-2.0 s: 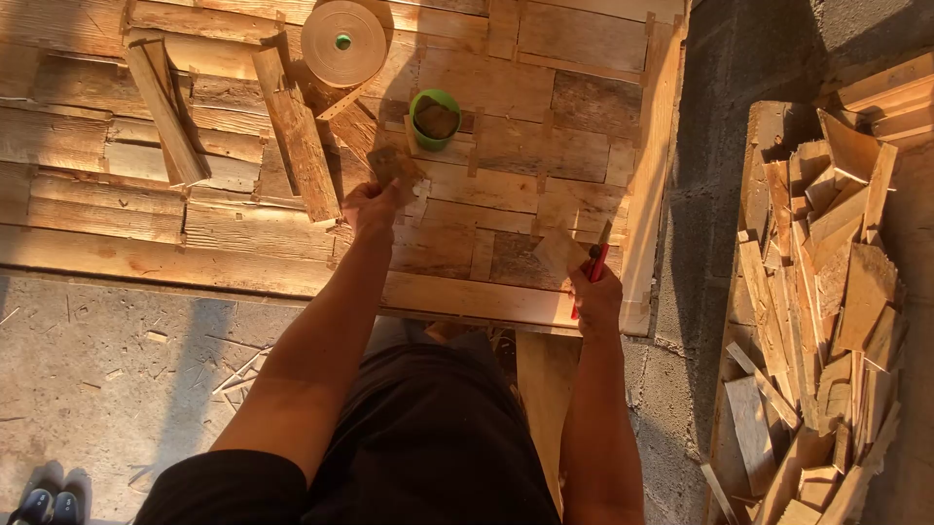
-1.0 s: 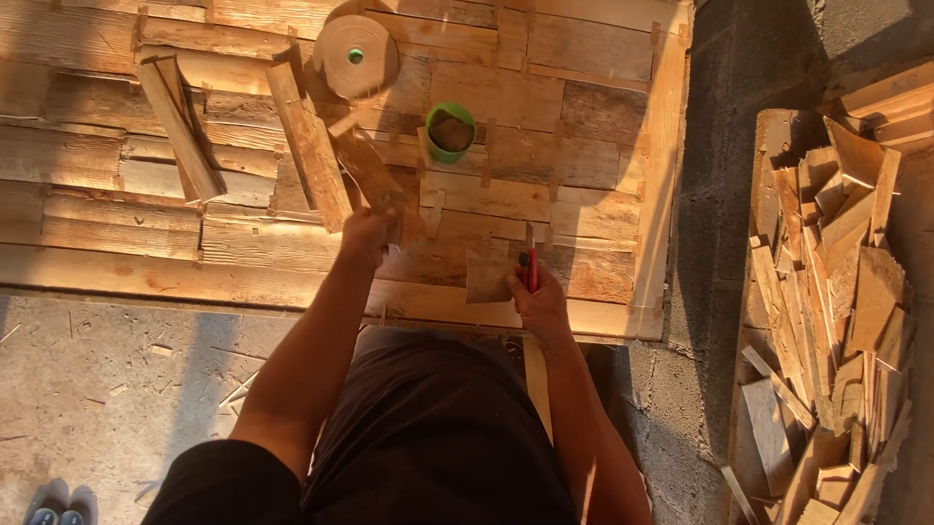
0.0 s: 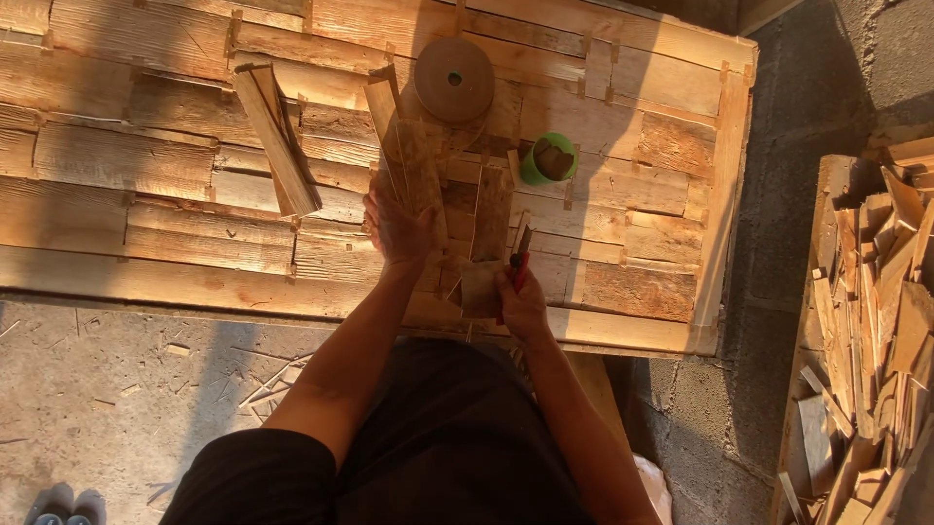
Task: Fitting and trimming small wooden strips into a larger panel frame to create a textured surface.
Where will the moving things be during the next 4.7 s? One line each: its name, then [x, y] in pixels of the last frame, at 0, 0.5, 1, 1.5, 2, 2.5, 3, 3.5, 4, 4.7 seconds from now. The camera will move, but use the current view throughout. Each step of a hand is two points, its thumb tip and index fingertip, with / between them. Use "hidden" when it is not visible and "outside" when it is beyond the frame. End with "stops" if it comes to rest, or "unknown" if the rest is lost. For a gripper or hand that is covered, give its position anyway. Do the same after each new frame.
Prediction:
red utility knife: [517, 262] [515, 267] [501, 263] [503, 260] [511, 251] [613, 302] [785, 439] [783, 445] [751, 402] [582, 247]
small square veneer piece: [482, 289] [478, 291] [465, 292] [463, 287] [468, 277] [561, 323] [807, 357] hidden hidden hidden
short dark veneer offcuts: [492, 219] [490, 225] [469, 224] [470, 219] [480, 221] [587, 268] [825, 321] hidden hidden hidden
wide long veneer strips: [401, 153] [362, 160] [311, 122] [291, 124] [475, 197] [578, 232] [811, 280] hidden hidden hidden
narrow stack of veneer strips: [277, 139] [277, 139] [273, 115] [277, 110] [473, 200] [596, 250] [853, 304] hidden hidden hidden
left hand: [435, 209]/[374, 187] [365, 198]/[358, 204] [306, 166]/[290, 169] [295, 159]/[280, 157] [453, 252]/[458, 238] [571, 307]/[567, 297] [810, 344]/[798, 340] outside/[883, 311] [610, 332]/[603, 326] [529, 192]/[536, 159]
right hand: [499, 273]/[498, 273] [495, 278]/[496, 283] [482, 277]/[489, 261] [481, 270]/[484, 258] [489, 260]/[497, 241] [585, 309]/[589, 300] [764, 424]/[766, 416] [767, 430]/[764, 421] [728, 392]/[727, 382] [567, 260]/[590, 241]

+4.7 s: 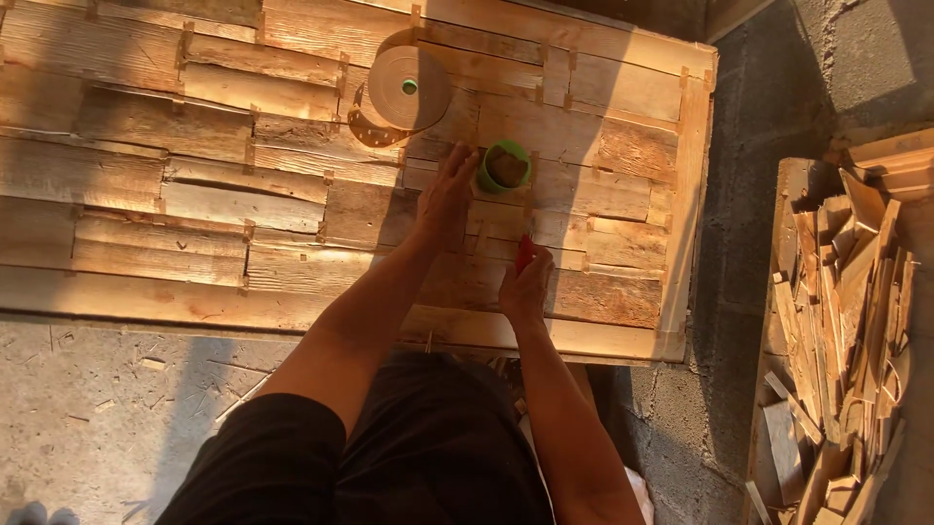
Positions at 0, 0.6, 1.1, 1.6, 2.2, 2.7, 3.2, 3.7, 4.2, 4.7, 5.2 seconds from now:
red utility knife: [524, 251] [520, 258] [520, 258] [520, 258] [520, 258] [520, 258] [515, 266] [501, 271] [485, 283] [473, 263] [455, 195]
small wood scrap: [476, 178] [456, 166] [454, 159] [420, 195] [377, 239] [336, 267] [296, 388] hidden hidden hidden hidden
thin pale wood sliver: [483, 238] [483, 234] [479, 247] [422, 261] [404, 258] [365, 287] [304, 390] hidden hidden hidden hidden
left hand: [465, 192]/[471, 156] [467, 191]/[475, 164] [463, 194]/[464, 171] [446, 195]/[447, 193] [392, 250]/[400, 258] [360, 280]/[367, 281] [304, 388]/[306, 384] [332, 371]/[337, 372] [377, 164]/[378, 157] [389, 159]/[410, 146] [414, 175]/[424, 163]
right hand: [510, 265]/[534, 245] [474, 244]/[494, 225] [475, 251]/[485, 242] [408, 273]/[407, 266] [396, 253]/[396, 251] [437, 268]/[444, 259] [512, 292]/[537, 274] [501, 293]/[510, 280] [486, 306]/[488, 298] [471, 288]/[475, 270] [469, 221]/[471, 202]

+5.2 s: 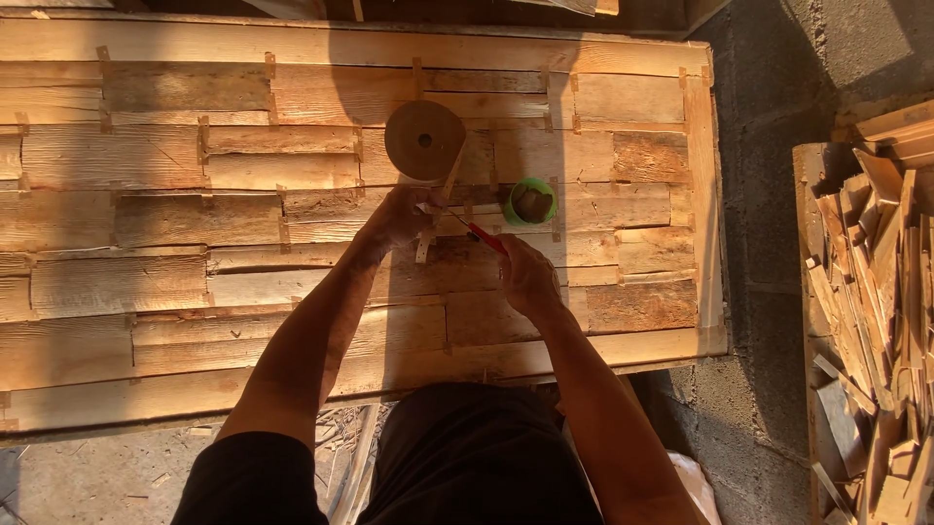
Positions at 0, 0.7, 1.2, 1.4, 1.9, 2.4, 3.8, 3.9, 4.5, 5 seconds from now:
red utility knife: [482, 235] [458, 226] [456, 270] [450, 275] hidden hidden [507, 290] stops
strip of brown paper tape: [426, 241] [427, 244] [410, 226] [406, 223] [447, 270] [495, 291] [534, 208] [533, 207] [566, 227] [572, 219]
left hand: [438, 218]/[445, 204] [434, 223]/[448, 204] [406, 230]/[410, 178] [402, 237]/[391, 198] [448, 260]/[444, 245] [498, 282]/[497, 279] [540, 209]/[502, 210] [548, 210]/[500, 210] [552, 209]/[505, 214] [519, 195]/[495, 209]
right hand: [499, 257]/[497, 238] [483, 244]/[480, 234] [473, 284]/[470, 270] [465, 290]/[474, 273] [450, 264]/[442, 260] [493, 287]/[491, 298] [547, 216]/[567, 216] [550, 218]/[566, 213] [581, 235]/[594, 228] [604, 226]/[603, 222]

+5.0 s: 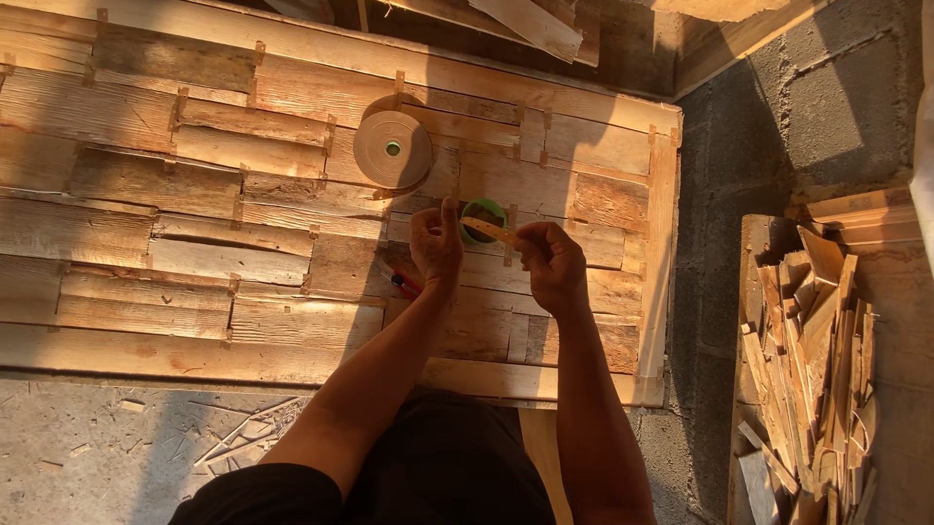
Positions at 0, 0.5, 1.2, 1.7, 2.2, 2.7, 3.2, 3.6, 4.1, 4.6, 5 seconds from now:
red utility knife: [404, 283] [404, 283] [404, 283] [404, 283] [404, 283] [404, 283] [392, 282] [384, 282] [373, 281] [408, 322] [461, 367]
green cup with sponge: [483, 223] [483, 223] [483, 223] [483, 223] [478, 220] [469, 206] [329, 173] [313, 173] [312, 199] stops
strip of brown paper tape: [490, 230] [486, 231] [466, 231] [459, 234] [334, 277] [294, 334] [272, 346] [266, 361] [290, 347] [330, 339] [387, 348]
left hand: [452, 204]/[433, 216] [473, 232]/[468, 231] [462, 228]/[446, 223] [449, 236]/[430, 225] [315, 280]/[296, 263] [294, 334]/[256, 317] [273, 343]/[233, 326] [259, 339]/[230, 320] [294, 321]/[288, 304] [336, 316]/[338, 297] [403, 333]/[405, 310]
right hand: [519, 241]/[519, 237] [518, 221]/[512, 220] [465, 227]/[500, 212] [473, 222]/[505, 212] [462, 224]/[515, 196] [449, 222]/[482, 173] [319, 196]/[328, 134] [297, 211]/[310, 134] [399, 300]/[405, 270] [428, 332]/[436, 322] [473, 367]/[486, 361]

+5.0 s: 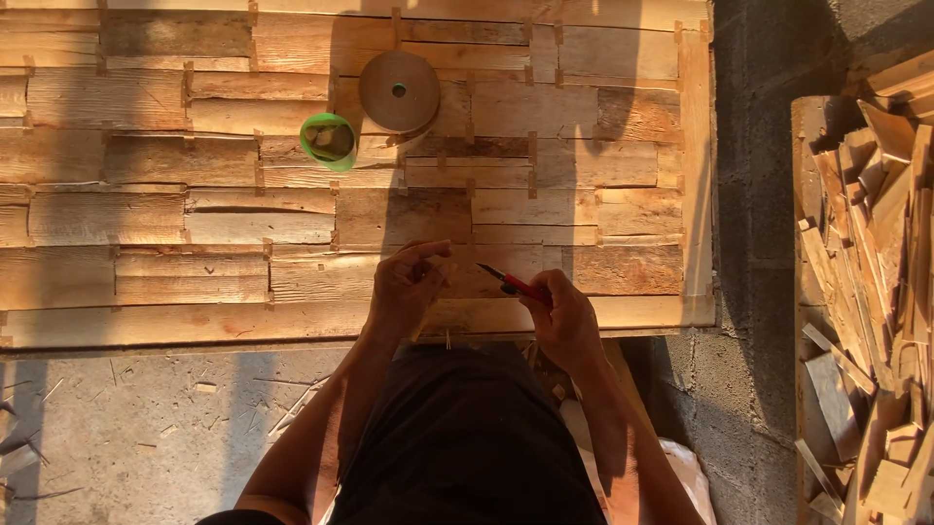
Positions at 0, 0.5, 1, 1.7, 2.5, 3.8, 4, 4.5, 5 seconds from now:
red utility knife: [514, 284] [550, 313] [553, 321] [533, 318] [521, 312] [509, 280] stops
strip of brown paper tape: [435, 284] [458, 305] [478, 319] [484, 321] [484, 321] [481, 269] [481, 268] [484, 259] [494, 252]
left hand: [449, 269]/[448, 246] [467, 289]/[457, 279] [489, 304]/[492, 288] [493, 307]/[495, 294] [494, 304]/[495, 295] [479, 286]/[459, 228] [477, 283]/[459, 226] [472, 283]/[453, 223] [476, 285]/[487, 263]
right hand: [522, 295]/[535, 288] [545, 321]/[556, 315] [546, 320]/[557, 315] [535, 316]/[544, 316] [527, 315]/[534, 311] [496, 257]/[491, 258] [489, 261]/[488, 262] [497, 254]/[501, 255] [505, 237]/[504, 237]

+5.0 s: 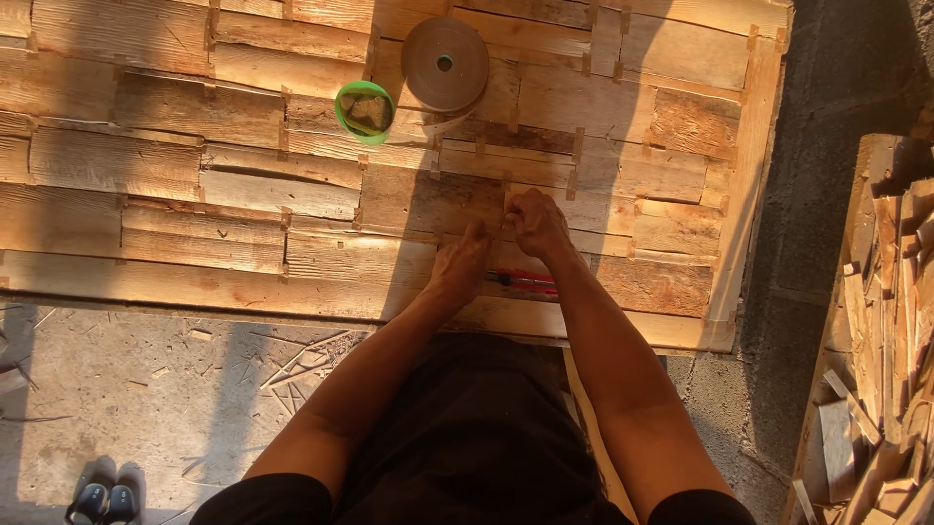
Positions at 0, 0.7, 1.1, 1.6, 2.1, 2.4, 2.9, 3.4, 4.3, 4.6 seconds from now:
left hand: [474, 268]/[488, 245] [488, 252]/[492, 220] [489, 245]/[494, 217] [484, 244]/[493, 222] [445, 253]/[441, 205] [433, 267]/[405, 214] [459, 314]/[430, 246] [472, 349]/[457, 287] [494, 344]/[491, 338] [486, 348]/[484, 346]
right hand: [509, 218]/[509, 218] [509, 215]/[509, 216] [519, 210]/[513, 203] [499, 213]/[517, 214] [495, 217]/[516, 210] [509, 220]/[511, 211] [463, 305]/[460, 299] [474, 351]/[475, 346] [513, 345]/[515, 343] [525, 324]/[522, 302]

